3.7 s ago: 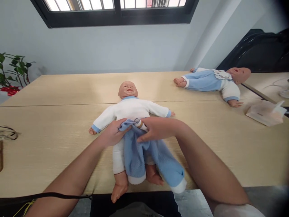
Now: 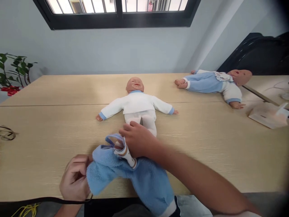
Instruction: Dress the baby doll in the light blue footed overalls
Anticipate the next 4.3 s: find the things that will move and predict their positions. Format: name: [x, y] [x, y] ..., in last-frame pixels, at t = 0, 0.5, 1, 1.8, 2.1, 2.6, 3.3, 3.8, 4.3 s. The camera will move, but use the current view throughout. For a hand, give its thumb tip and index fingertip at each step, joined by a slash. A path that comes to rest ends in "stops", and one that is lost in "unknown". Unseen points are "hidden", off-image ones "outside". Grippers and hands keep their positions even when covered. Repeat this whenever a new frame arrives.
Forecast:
baby doll in white top: [139, 113] [142, 115] [139, 116] [134, 117] [136, 120] stops
light blue overalls: [131, 169] [132, 167] [126, 154] [132, 136] [134, 141] [136, 142] [136, 139] [133, 133] [134, 137]
left hand: [96, 163]/[88, 171] [104, 162]/[102, 152] unknown
right hand: [126, 145]/[126, 143] [123, 145]/[122, 141] [120, 137]/[122, 142] [142, 131]/[142, 129] [134, 132]/[138, 135] [140, 137]/[153, 132] [140, 135]/[137, 132] [146, 120]/[144, 121] [144, 129]/[137, 127]

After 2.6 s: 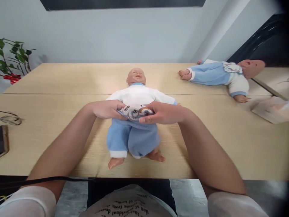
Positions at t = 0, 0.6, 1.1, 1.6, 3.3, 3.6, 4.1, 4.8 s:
light blue overalls: [134, 130] [135, 127] [132, 122] [133, 125] [137, 141] [134, 139] [142, 133] [140, 128]
left hand: [129, 121]/[128, 120] [136, 120]/[142, 113] [141, 123]/[143, 116] [140, 128]/[142, 122] [133, 136]/[143, 139] [135, 133]/[138, 123] [134, 132]/[128, 127] [127, 125]/[127, 130]
right hand: [137, 124]/[151, 120] [138, 123]/[136, 121] [145, 109]/[143, 110] [143, 118]/[136, 116] unknown

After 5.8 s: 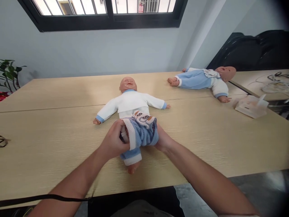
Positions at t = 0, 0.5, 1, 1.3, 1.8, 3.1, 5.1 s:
baby doll in white top: [134, 114] [132, 114] [134, 115] [136, 115] [138, 115] [138, 115] [123, 121]
light blue overalls: [139, 134] [140, 132] [140, 124] [140, 128] [144, 129] [144, 123] [122, 129]
left hand: [131, 140]/[131, 124] [134, 141]/[130, 132] [148, 152]/[141, 138] [153, 165]/[161, 158] [126, 123]/[123, 127] [131, 130]/[128, 131] [122, 178]/[120, 170]

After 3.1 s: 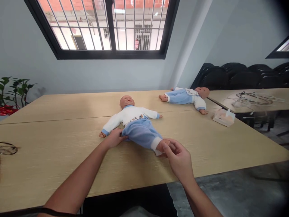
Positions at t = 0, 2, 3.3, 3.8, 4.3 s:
baby doll in white top: [135, 122] [123, 126] [119, 130] [122, 133] [123, 131]
light blue overalls: [140, 131] [122, 134] [115, 138] [118, 142] [120, 141]
left hand: [129, 136]/[126, 137] [122, 174]/[121, 165] [72, 182]/[70, 176] [111, 205]/[108, 192] [107, 182]/[109, 168]
right hand: [163, 141]/[162, 140] [131, 133]/[129, 136] [141, 130]/[138, 130] [120, 163]/[121, 153] [124, 161]/[123, 151]

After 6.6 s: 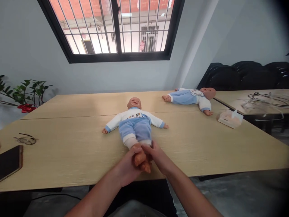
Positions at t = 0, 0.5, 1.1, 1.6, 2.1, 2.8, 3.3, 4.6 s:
left hand: [142, 148]/[137, 162] [135, 163]/[136, 160] [117, 126]/[119, 129] [127, 127]/[126, 123] [124, 126]/[123, 123] [128, 123]/[127, 119] [128, 124]/[127, 120] [118, 118]/[118, 119]
right hand: [142, 142]/[141, 139] [150, 145]/[150, 139] [131, 121]/[127, 114] [134, 119]/[133, 121] [132, 121]/[131, 121] [129, 113]/[126, 111] [133, 112]/[126, 109] [130, 136]/[131, 134]

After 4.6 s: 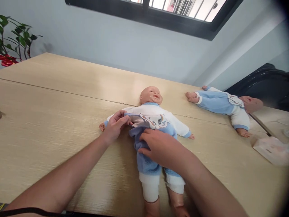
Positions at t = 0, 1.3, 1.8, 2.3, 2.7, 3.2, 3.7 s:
baby doll in white top: [153, 131] [153, 131] [153, 133] [150, 138] [145, 136] stops
light blue overalls: [156, 146] [153, 148] [150, 146] [148, 152] [144, 150] stops
left hand: [129, 116]/[126, 116] [127, 119]/[131, 117] [129, 122]/[128, 122] [122, 116]/[120, 115] [122, 114]/[120, 113] [121, 113]/[121, 113] [123, 114]/[118, 130]

